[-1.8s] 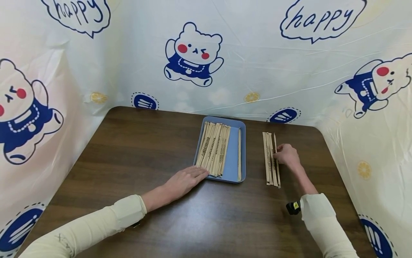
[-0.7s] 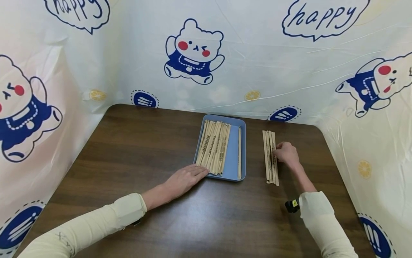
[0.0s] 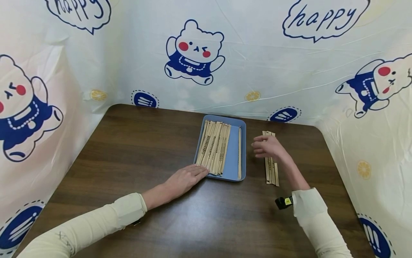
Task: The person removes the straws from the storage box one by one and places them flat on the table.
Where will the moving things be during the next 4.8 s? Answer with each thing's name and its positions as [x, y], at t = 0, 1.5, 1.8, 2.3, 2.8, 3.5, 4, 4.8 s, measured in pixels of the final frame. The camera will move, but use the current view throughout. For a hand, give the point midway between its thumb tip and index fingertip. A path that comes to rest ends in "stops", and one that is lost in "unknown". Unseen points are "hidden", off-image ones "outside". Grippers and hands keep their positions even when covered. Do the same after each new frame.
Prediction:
paper-wrapped straw: [240, 152] [237, 152] [234, 151] [232, 152] [232, 151] [248, 144] [266, 147] [278, 158]
right hand: [248, 142] [228, 138] [226, 142] [226, 149] [226, 149] [242, 141] [264, 147] [275, 154]

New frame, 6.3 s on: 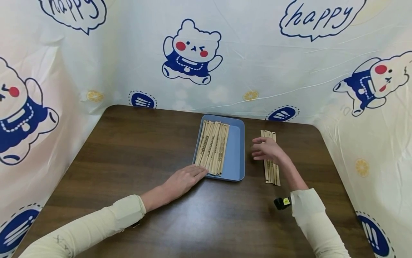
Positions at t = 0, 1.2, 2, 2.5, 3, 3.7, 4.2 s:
paper-wrapped straw: [225, 150] [225, 150] [224, 149] [227, 150] [233, 147] [264, 152] [275, 156]
right hand: [247, 144] [221, 141] [222, 146] [222, 147] [228, 143] [258, 147] [269, 150]

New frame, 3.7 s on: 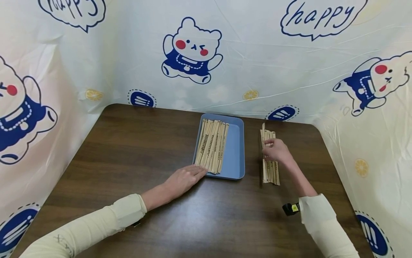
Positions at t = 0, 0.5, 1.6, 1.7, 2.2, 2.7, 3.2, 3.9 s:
paper-wrapped straw: [264, 151] [275, 155] [279, 158] stops
right hand: [258, 147] [269, 150] [274, 153] [274, 152] [268, 144] [250, 139] [236, 137] [222, 143]

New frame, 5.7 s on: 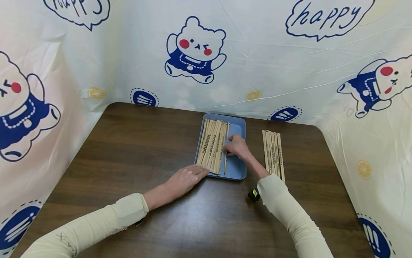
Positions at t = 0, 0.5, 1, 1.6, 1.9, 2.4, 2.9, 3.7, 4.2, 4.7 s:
paper-wrapped straw: [227, 148] [228, 147] [243, 142] [266, 150] [275, 154] [282, 157] stops
right hand: [221, 144] [222, 143] [237, 137] [261, 146] [269, 148] [274, 151] [276, 153] [270, 146] [248, 137] [232, 136]

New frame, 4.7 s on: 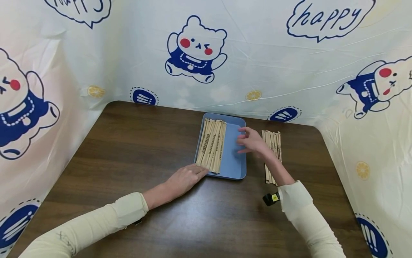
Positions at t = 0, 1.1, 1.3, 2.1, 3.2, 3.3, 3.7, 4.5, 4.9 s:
paper-wrapped straw: [221, 147] [221, 147] [222, 147] [222, 147] [229, 145] [231, 144] [251, 143] [281, 155] [282, 157]
right hand: [232, 136] [218, 142] [217, 142] [218, 144] [223, 142] [226, 141] [246, 137] [275, 149] [276, 152]

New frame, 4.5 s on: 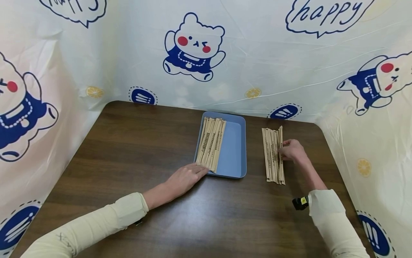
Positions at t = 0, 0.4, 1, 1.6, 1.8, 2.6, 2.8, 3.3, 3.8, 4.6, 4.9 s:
right hand: [275, 147] [276, 150] [277, 151] [278, 150] [274, 146] [242, 135] [233, 135] [221, 140] [218, 141] [217, 144] [216, 144]

